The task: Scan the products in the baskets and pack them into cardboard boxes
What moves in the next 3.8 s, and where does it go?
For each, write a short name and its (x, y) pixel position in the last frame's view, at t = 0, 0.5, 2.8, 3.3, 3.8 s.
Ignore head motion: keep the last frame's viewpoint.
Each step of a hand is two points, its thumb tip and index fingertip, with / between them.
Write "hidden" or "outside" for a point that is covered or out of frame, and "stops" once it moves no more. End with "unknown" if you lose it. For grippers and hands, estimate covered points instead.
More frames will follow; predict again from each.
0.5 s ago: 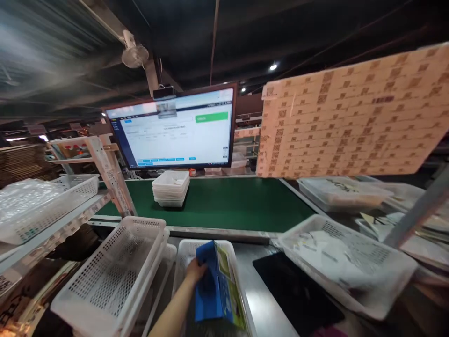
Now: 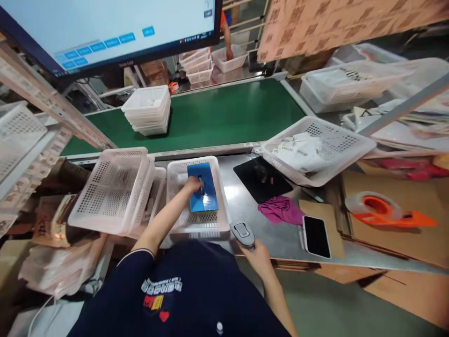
gray barcode scanner: (243, 235) (231, 236) hidden hidden hidden
right hand: (239, 240)/(240, 238) (230, 247)/(230, 239) unknown

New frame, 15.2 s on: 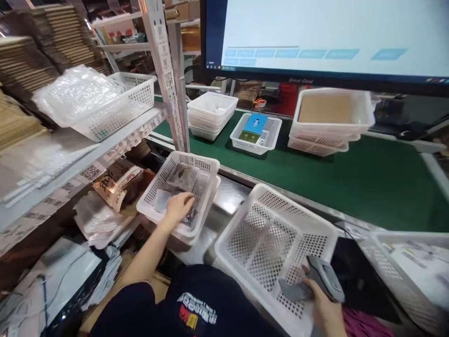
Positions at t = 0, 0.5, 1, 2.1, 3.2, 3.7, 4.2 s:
gray barcode scanner: (321, 279) (307, 290) (293, 301) (312, 274) (322, 292) outside (311, 270)
white paper slip: hidden hidden (183, 203) (262, 237) (272, 281) (388, 271) hidden
small printed label card: hidden hidden hidden hidden (257, 257) (234, 233) (244, 230)

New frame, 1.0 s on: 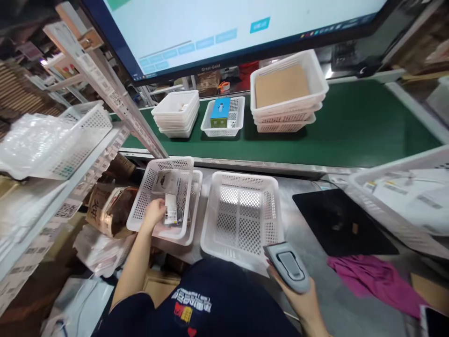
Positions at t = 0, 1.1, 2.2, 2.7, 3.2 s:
gray barcode scanner: (287, 267) (279, 239) (299, 251) outside (295, 233)
white paper slip: (170, 208) (236, 218) (257, 256) (357, 211) hidden
small printed label card: hidden hidden (243, 237) (221, 221) (232, 215)
left hand: (163, 207)/(165, 206) (240, 232)/(249, 236) (241, 241)/(236, 242) (216, 203)/(216, 205) (227, 201)/(229, 202)
right hand: (268, 267)/(271, 259) (262, 248)/(259, 228) (273, 250)/(278, 245) (400, 212)/(389, 218) (296, 244)/(299, 237)

